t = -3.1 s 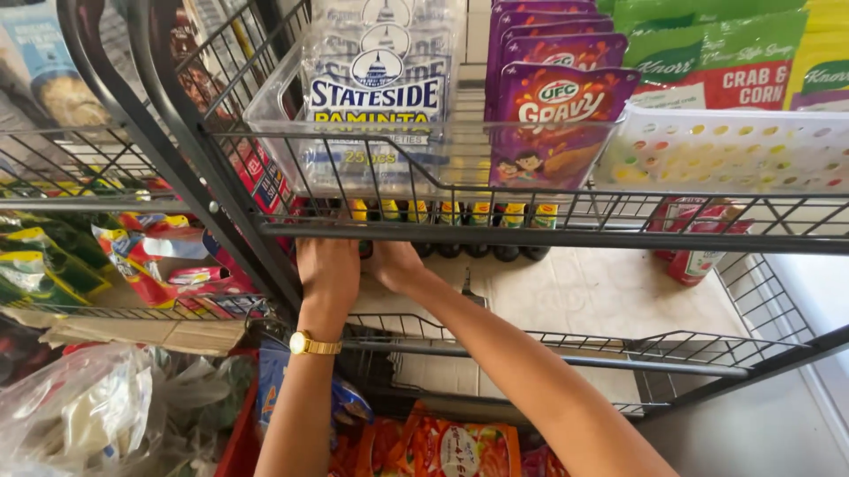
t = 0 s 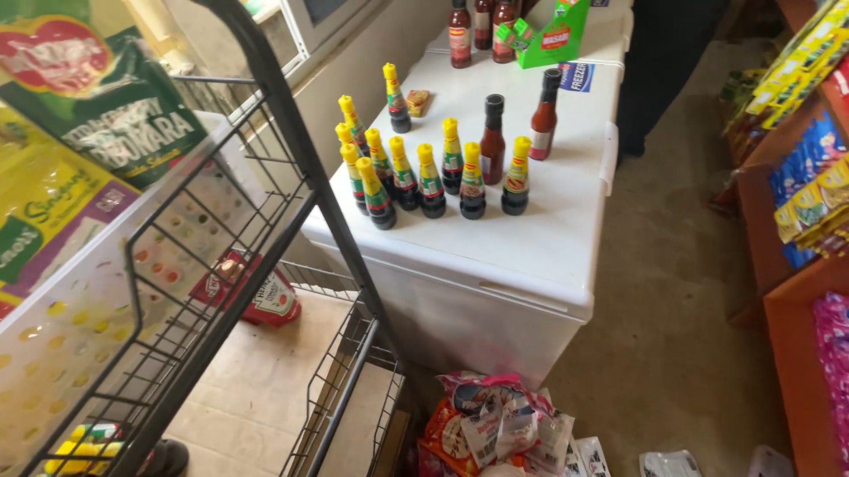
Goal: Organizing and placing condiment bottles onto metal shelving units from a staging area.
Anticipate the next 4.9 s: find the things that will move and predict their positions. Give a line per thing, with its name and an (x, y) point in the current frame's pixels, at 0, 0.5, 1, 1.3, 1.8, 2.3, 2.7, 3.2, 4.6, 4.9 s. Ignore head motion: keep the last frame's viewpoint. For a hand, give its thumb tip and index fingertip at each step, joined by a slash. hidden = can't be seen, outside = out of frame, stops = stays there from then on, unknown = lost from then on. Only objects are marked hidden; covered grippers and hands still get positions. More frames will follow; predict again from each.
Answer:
yellow-capped seasoning bottle: (516, 179) (516, 179) (516, 179) (516, 179) (530, 178) (461, 298) outside outside hidden hidden

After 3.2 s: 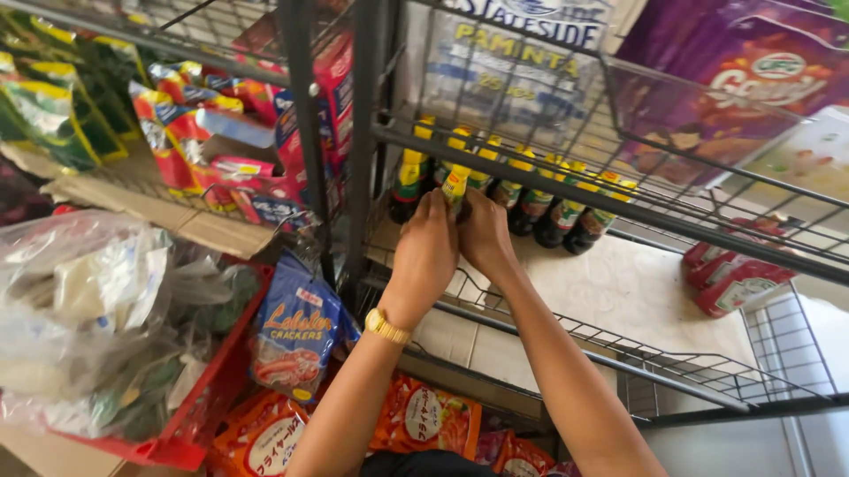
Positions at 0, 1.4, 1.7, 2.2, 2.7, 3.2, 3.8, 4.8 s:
yellow-capped seasoning bottle: (454, 192) hidden hidden hidden (443, 211) stops
yellow-capped seasoning bottle: outside outside outside outside outside (735, 335) (500, 203) (486, 216)
left hand: (448, 223)/(437, 191) (526, 357)/(539, 353) outside outside outside (647, 381)/(676, 320) (483, 195)/(487, 165) (485, 208)/(486, 178)
right hand: (455, 214)/(462, 207) (722, 398)/(739, 387) outside outside outside (653, 349)/(683, 332) (473, 242)/(497, 220) (486, 258)/(497, 238)

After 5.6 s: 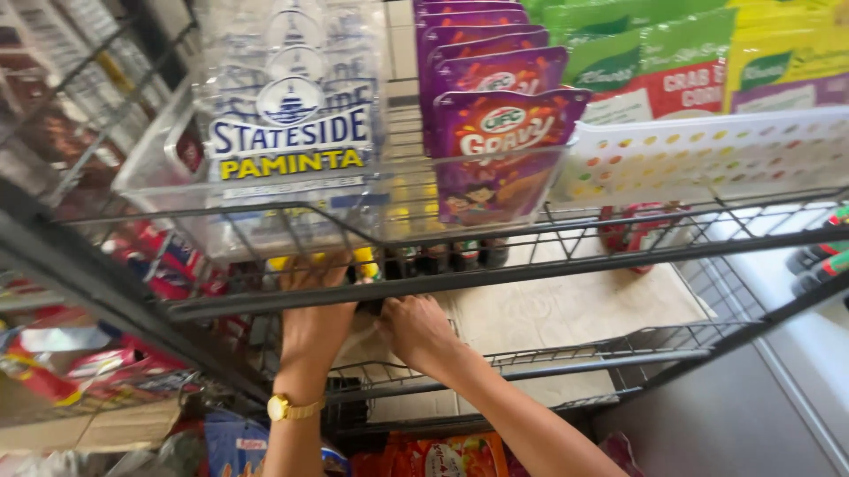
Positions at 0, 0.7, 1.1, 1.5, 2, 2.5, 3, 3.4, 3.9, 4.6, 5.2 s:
yellow-capped seasoning bottle: (367, 278) (390, 278) hidden hidden hidden hidden (379, 283) stops
yellow-capped seasoning bottle: outside outside outside outside outside outside outside (484, 312) (413, 275) (411, 280) (439, 280)
right hand: (378, 323)/(388, 320) (432, 325)/(435, 306) outside outside outside outside (826, 432)/outside (469, 327)/(479, 301) (410, 302)/(425, 285) (415, 309)/(429, 291) (668, 399)/(659, 374)

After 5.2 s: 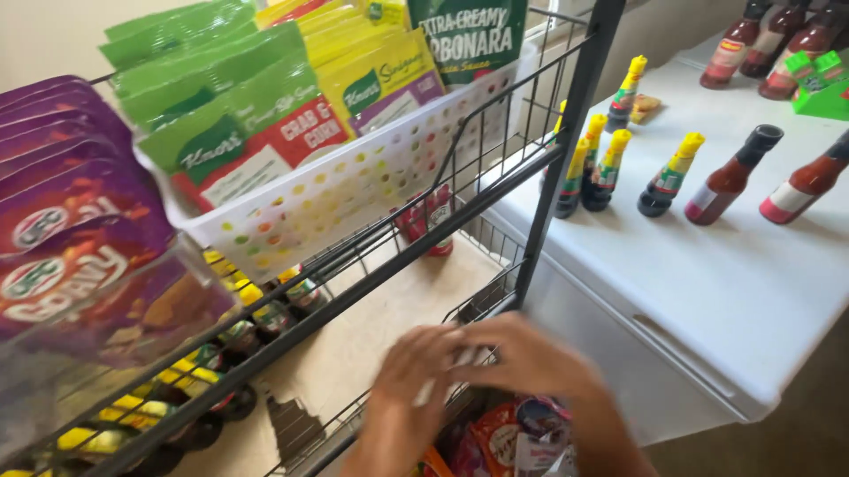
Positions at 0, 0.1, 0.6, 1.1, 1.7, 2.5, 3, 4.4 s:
yellow-capped seasoning bottle: (570, 180) (570, 180) (570, 180) (580, 185) (629, 271) (260, 361) (231, 383) (239, 370)
left hand: (440, 363)/(449, 334) (516, 336)/(532, 305) (568, 216)/(561, 198) (580, 212)/(567, 206) (594, 311)/(573, 266) (215, 389)/(194, 362) (190, 391)/(180, 364) (365, 358)/(366, 333)
right hand: (456, 371)/(445, 352) (534, 304)/(526, 292) (584, 211)/(591, 197) (572, 213)/(587, 196) (590, 276)/(609, 257) (263, 400)/(271, 363) (258, 397)/(245, 361) (372, 373)/(367, 358)

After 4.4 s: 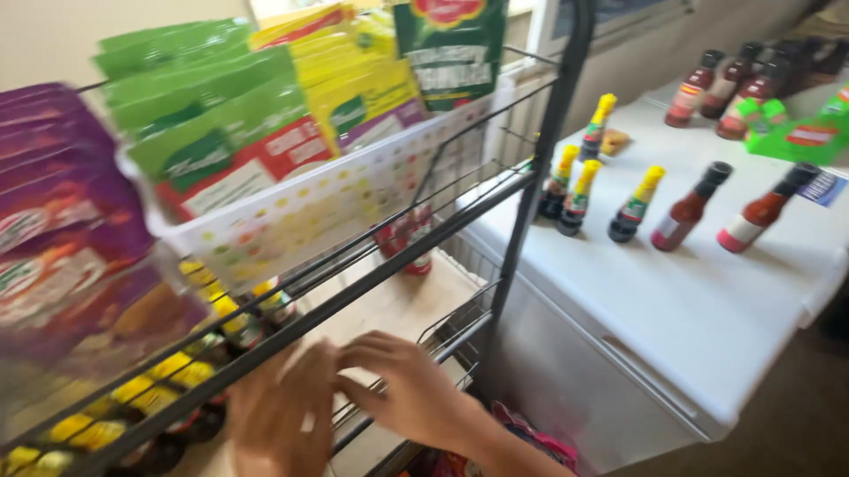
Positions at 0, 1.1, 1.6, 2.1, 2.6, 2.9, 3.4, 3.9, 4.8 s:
yellow-capped seasoning bottle: (635, 205) (640, 202) (632, 241) (571, 309) (330, 347) (252, 354) (236, 366) (256, 361) (254, 360)
left hand: (336, 370)/(338, 344) (616, 211)/(613, 207) (625, 263)/(616, 242) (558, 339)/(534, 286) (299, 387)/(285, 345) (221, 383)/(209, 348) (203, 378)/(199, 356) (224, 380)/(205, 340) (217, 375)/(199, 353)
right hand: (342, 386)/(338, 370) (636, 221)/(644, 213) (618, 260)/(636, 249) (537, 324)/(560, 293) (319, 379)/(322, 346) (241, 402)/(244, 362) (233, 405)/(239, 370) (246, 384)/(252, 370) (244, 394)/(245, 368)

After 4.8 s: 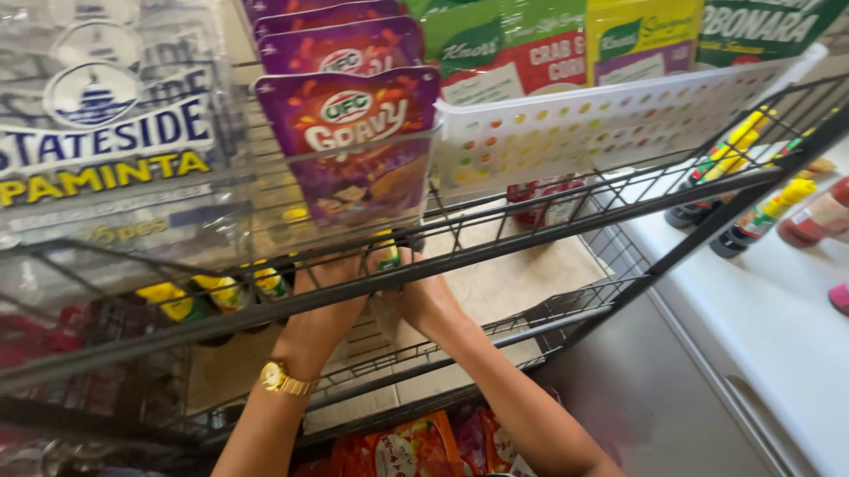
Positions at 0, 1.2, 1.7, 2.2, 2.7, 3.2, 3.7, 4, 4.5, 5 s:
yellow-capped seasoning bottle: (386, 258) (370, 250) (370, 250) (370, 250) hidden hidden hidden hidden hidden hidden
yellow-capped seasoning bottle: (759, 220) hidden (769, 207) (737, 341) (449, 239) (413, 242) (412, 238) (415, 238) (413, 236) (407, 242)
left hand: (375, 258)/(365, 233) (729, 238)/(724, 248) (752, 233)/(747, 235) (702, 377)/(683, 334) (448, 232)/(452, 191) (400, 230)/(411, 203) (413, 231)/(399, 198) (416, 228)/(406, 200) (406, 226)/(399, 208) (408, 235)/(400, 204)
right hand: (382, 284)/(387, 262) (744, 230)/(753, 218) (750, 227)/(762, 215) (677, 353)/(694, 325) (425, 276)/(438, 249) (401, 268)/(412, 248) (405, 267)/(413, 246) (411, 269)/(415, 247) (412, 270)/(414, 246) (409, 276)/(413, 258)

